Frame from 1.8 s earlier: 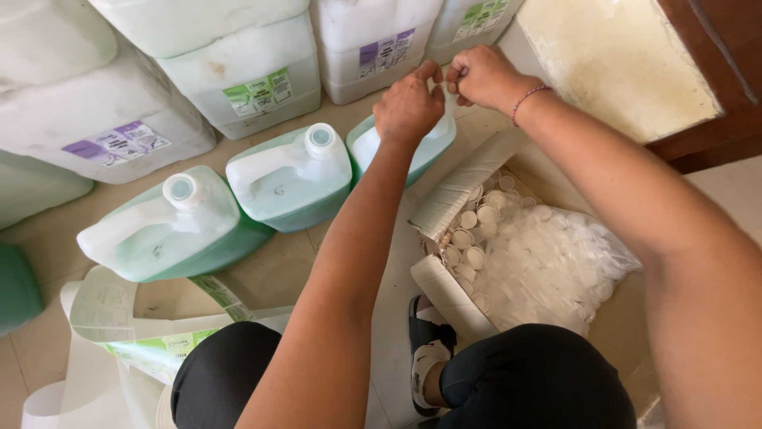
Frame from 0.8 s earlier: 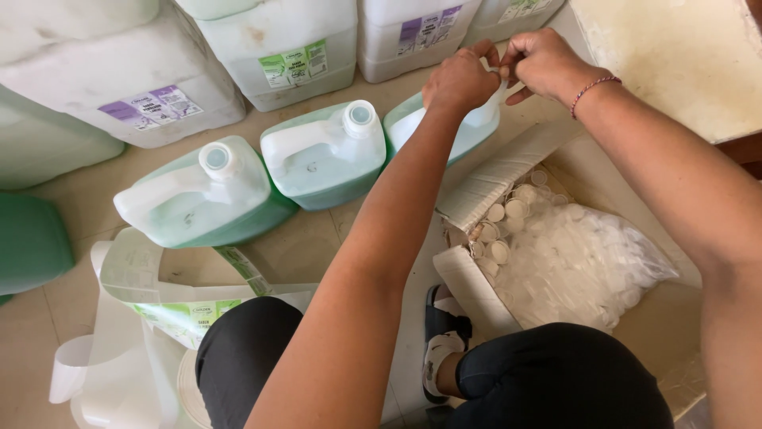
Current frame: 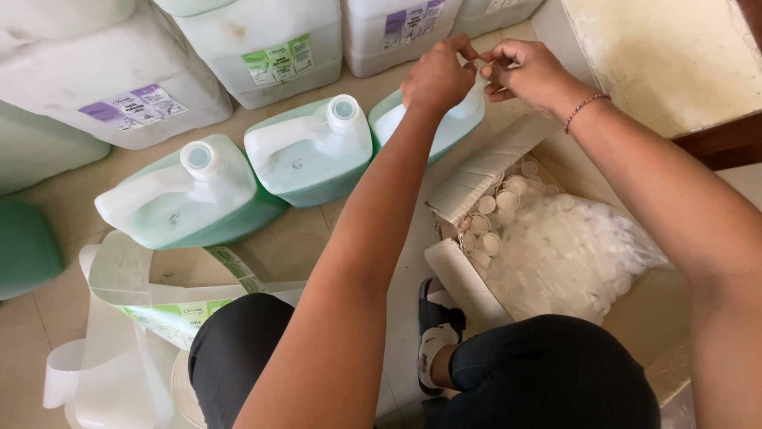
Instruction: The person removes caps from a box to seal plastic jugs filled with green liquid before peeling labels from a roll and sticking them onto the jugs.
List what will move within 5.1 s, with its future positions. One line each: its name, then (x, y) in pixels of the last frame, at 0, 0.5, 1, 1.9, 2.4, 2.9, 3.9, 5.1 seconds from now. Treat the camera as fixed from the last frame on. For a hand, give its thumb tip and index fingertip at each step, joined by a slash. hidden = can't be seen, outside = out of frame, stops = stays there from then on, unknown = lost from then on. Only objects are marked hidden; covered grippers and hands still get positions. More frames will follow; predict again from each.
plastic jug of green liquid: (429, 122) (429, 129) (435, 130) (423, 147) (437, 153) (418, 145) stops
handful of white screw caps: hidden hidden hidden hidden hidden hidden (467, 210) (522, 239)
left hand: (472, 70)/(469, 59) (472, 75)/(470, 63) (480, 82)/(474, 59) (413, 121)/(425, 104) (386, 174)/(431, 146) (322, 297)/(336, 275) (467, 253)/(459, 228) (527, 238)/(534, 213)
right hand: (484, 67)/(483, 67) (480, 71)/(483, 68) (485, 70)/(480, 67) (456, 118)/(468, 84) (469, 132)/(489, 106) (518, 189)/(517, 179) (468, 228)/(463, 213) (577, 243)/(581, 222)

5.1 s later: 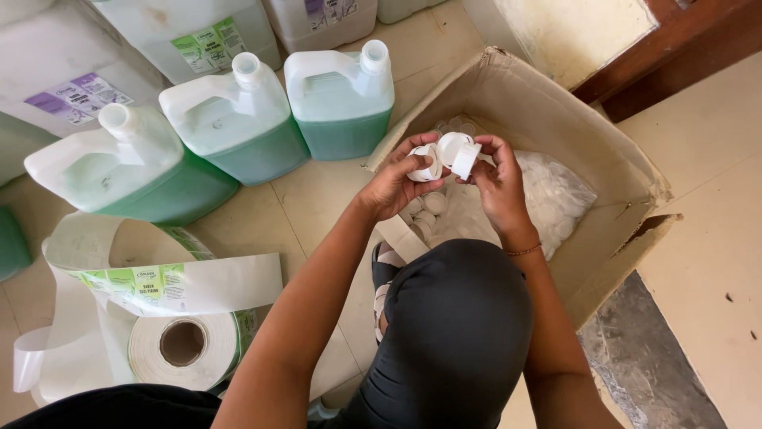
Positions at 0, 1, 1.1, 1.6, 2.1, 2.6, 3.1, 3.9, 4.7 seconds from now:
white screw cap: (464, 158) (484, 170) (485, 166) (483, 155) (421, 55) (376, 52) (379, 47) (380, 46) (372, 45)
handful of white screw caps: (426, 162) (438, 154) (438, 151) (438, 160) (364, 143) (210, 165) (223, 169) (231, 175) (235, 177)
left hand: (427, 158)/(436, 139) (434, 157)/(444, 137) (417, 139)/(446, 136) (440, 179)/(447, 135) (372, 160)/(362, 121) (222, 189)/(202, 148) (230, 191)/(217, 153) (236, 197)/(227, 159) (239, 199)/(232, 160)
right hand: (473, 159)/(476, 141) (509, 156)/(501, 154) (513, 156)/(502, 150) (512, 154)/(500, 140) (418, 67)/(424, 31) (375, 68)/(364, 38) (384, 68)/(372, 42) (388, 66)/(371, 40) (376, 63)/(367, 41)

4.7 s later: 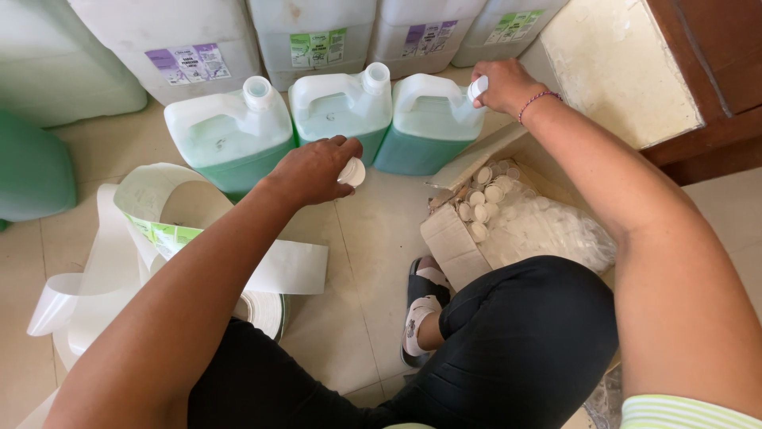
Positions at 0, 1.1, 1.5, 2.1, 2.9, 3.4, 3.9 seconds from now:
right hand: (478, 103)/(474, 83) (497, 104)/(486, 79) (487, 104)/(485, 78) (474, 92)/(501, 81) (472, 95)/(498, 89) (476, 90)/(489, 76) (482, 93)/(501, 76)

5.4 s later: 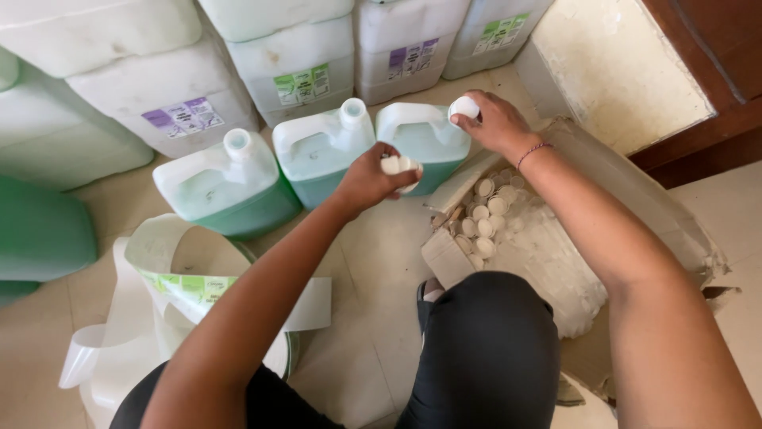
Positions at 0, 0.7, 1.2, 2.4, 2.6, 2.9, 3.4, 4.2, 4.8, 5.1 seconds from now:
plastic jug of green liquid: (426, 141) (433, 153) (437, 164) (404, 193) (402, 198) (404, 206) (401, 206) (405, 203) (409, 187) (423, 167)
white screw cap: (463, 111) (461, 119) (460, 123) (426, 144) (421, 151) (423, 157) (418, 153) (424, 149) (436, 138) (445, 128)
handful of white screw caps: (400, 170) (422, 92) (418, 139) (402, 182) (400, 190) (400, 193) (397, 194) (403, 193) (403, 162) (409, 138)
left hand: (418, 172)/(397, 157) (438, 91)/(416, 79) (437, 136)/(411, 122) (418, 175)/(389, 167) (416, 183)/(388, 175) (417, 186)/(386, 178) (413, 188)/(384, 178) (432, 196)/(405, 173) (421, 170)/(409, 145) (424, 147)/(416, 119)
right hand: (454, 120)/(465, 97) (452, 114)/(469, 103) (455, 105)/(477, 100) (425, 152)/(435, 132) (420, 160)/(435, 140) (416, 145)/(442, 134) (416, 156)/(436, 141) (420, 158)/(435, 137) (429, 144)/(450, 129) (441, 137)/(456, 119)

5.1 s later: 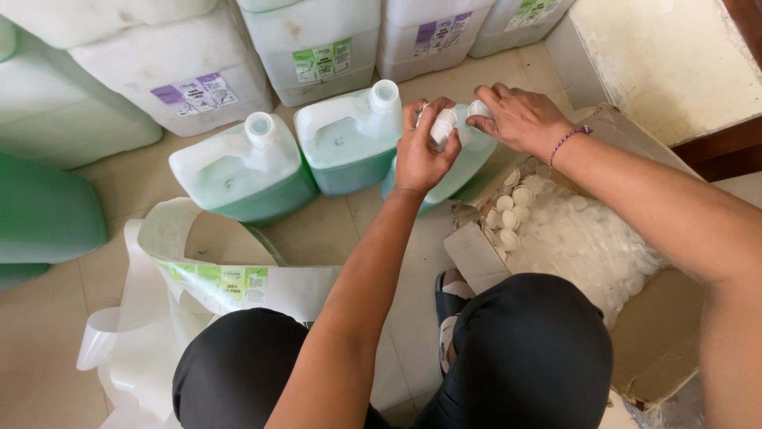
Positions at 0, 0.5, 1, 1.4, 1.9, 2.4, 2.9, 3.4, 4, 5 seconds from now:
plastic jug of green liquid: (450, 155) (479, 135) (478, 141) (468, 135) (463, 137) (449, 152) stops
plastic jug of green liquid: (349, 138) (349, 138) (349, 138) (349, 138) (349, 138) (349, 138) (349, 138) (351, 155) (358, 152) (359, 154)
white screw cap: (479, 112) (497, 104) (515, 96) (512, 99) (507, 103) stops
white screw cap: hidden hidden hidden hidden hidden hidden (363, 93) (386, 101) (386, 104) (386, 110)
handful of white screw caps: (439, 124) (474, 89) (475, 90) (472, 85) (485, 88) (458, 81) (379, 105) (325, 137) (335, 125) (340, 124)
left hand: (455, 135)/(449, 103) (485, 106)/(487, 71) (486, 107)/(490, 71) (484, 101)/(485, 66) (490, 110)/(501, 76) (464, 98)/(454, 53) (378, 112)/(366, 84) (327, 154)/(328, 108) (337, 135)/(327, 111) (345, 138)/(327, 107)
right hand: (472, 121)/(490, 100) (506, 81)/(528, 78) (502, 102)/(524, 87) (502, 80)/(521, 80) (516, 73)/(533, 80) (502, 65)/(507, 54) (368, 127)/(364, 75) (392, 121)/(379, 83) (385, 121)/(396, 95) (379, 122)/(383, 92)

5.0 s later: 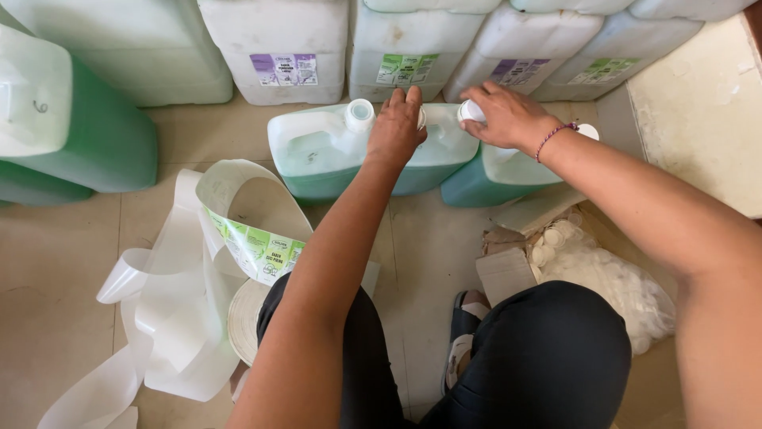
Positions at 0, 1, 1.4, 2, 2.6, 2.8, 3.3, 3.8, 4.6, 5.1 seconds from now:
plastic jug of green liquid: (431, 149) (430, 152) (433, 153) (435, 155) (427, 167) stops
white screw cap: (472, 113) (468, 113) (467, 113) (461, 115) (455, 117) (460, 116) (462, 117) (463, 118) (461, 113) (459, 110)
handful of white screw caps: (420, 117) hidden hidden (422, 136) (437, 157) (443, 158) (443, 165) (450, 165) stops
left hand: (420, 131)/(414, 98) (427, 141)/(414, 108) (430, 147)/(417, 115) (427, 152)/(412, 120) (442, 173)/(422, 141) (447, 174)/(427, 144) (443, 179)/(425, 150) (452, 181)/(434, 152) (444, 183)/(433, 155) (442, 178)/(435, 153)
right hand: (462, 123)/(471, 96) (467, 117)/(472, 97) (463, 117)/(473, 99) (457, 98)/(471, 94) (449, 119)/(464, 103) (453, 117)/(468, 104) (450, 100)/(467, 99) (456, 122)/(467, 103) (456, 100)/(473, 101) (453, 108)/(476, 98)

